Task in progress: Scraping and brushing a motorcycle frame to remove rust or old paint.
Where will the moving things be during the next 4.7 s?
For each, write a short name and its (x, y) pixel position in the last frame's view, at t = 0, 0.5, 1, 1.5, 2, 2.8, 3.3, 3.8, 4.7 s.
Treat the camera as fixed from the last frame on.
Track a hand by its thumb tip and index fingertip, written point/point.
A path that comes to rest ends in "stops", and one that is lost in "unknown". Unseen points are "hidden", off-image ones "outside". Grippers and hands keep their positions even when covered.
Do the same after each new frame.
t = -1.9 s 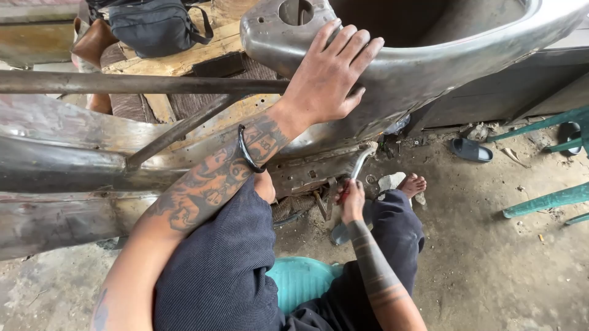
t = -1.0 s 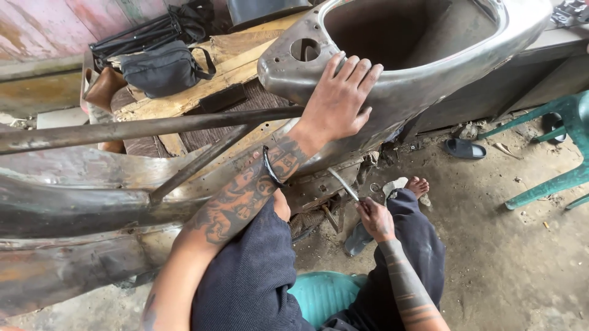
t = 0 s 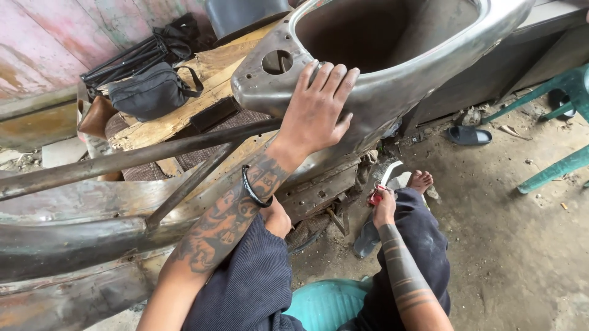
wire brush with red handle: (384, 181) (345, 181) (350, 180) (360, 175) (364, 173) (363, 178) (356, 180) (357, 181) (351, 184)
right hand: (381, 191)/(381, 188) (335, 195)/(335, 192) (343, 193)/(340, 188) (355, 186)/(351, 183) (359, 183)/(357, 179) (359, 188)/(356, 187) (353, 194)/(349, 190) (353, 191)/(350, 190) (345, 195)/(343, 194)

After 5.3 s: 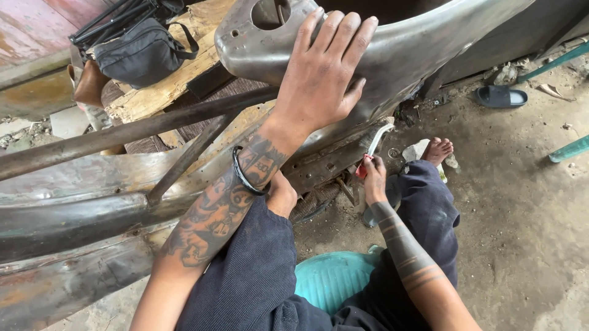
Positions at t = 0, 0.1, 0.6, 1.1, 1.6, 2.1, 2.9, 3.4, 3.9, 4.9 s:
wire brush with red handle: (372, 149) (383, 145) (360, 155) (379, 145) (365, 152) (357, 158) (368, 151) (363, 156) (355, 160) (354, 161)
right hand: (369, 159)/(364, 156) (380, 153)/(374, 152) (357, 167)/(353, 165) (377, 151)/(371, 152) (358, 162)/(357, 162) (351, 166)/(352, 167) (362, 163)/(359, 161) (357, 168)/(354, 166) (350, 173)/(347, 172) (349, 173)/(347, 174)

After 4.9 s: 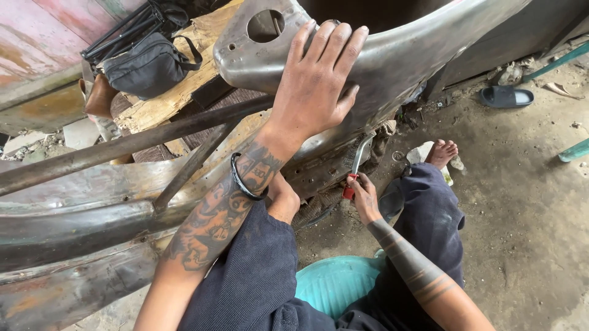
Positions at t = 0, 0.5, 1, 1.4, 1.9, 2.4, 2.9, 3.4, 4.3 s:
right hand: (350, 178)/(348, 178) (358, 171)/(354, 173) (352, 179)/(350, 180) (357, 175)/(352, 177) (360, 171)/(357, 173) (356, 179)/(352, 178) (361, 172)/(358, 172) stops

